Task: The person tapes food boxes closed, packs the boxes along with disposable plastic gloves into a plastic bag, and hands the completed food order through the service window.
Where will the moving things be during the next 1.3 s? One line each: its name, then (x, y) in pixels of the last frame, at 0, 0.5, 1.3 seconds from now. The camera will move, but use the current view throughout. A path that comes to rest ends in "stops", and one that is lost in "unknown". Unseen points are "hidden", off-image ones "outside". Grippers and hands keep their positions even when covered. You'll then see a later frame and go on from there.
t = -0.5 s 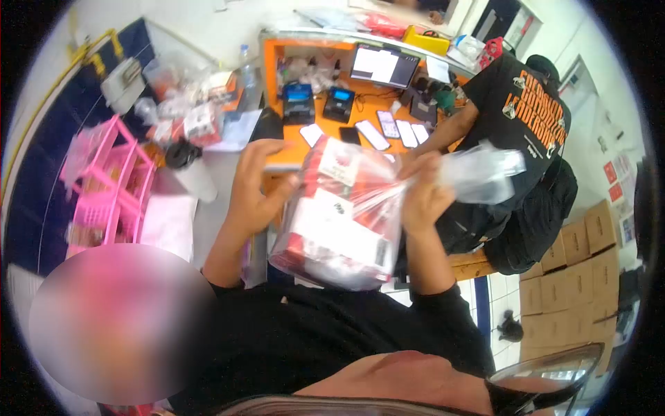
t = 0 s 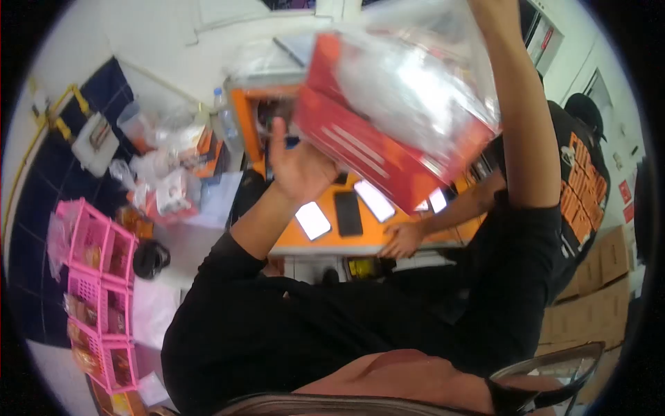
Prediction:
clear plastic bag of red food boxes: (395, 109) (384, 62) (377, 37)

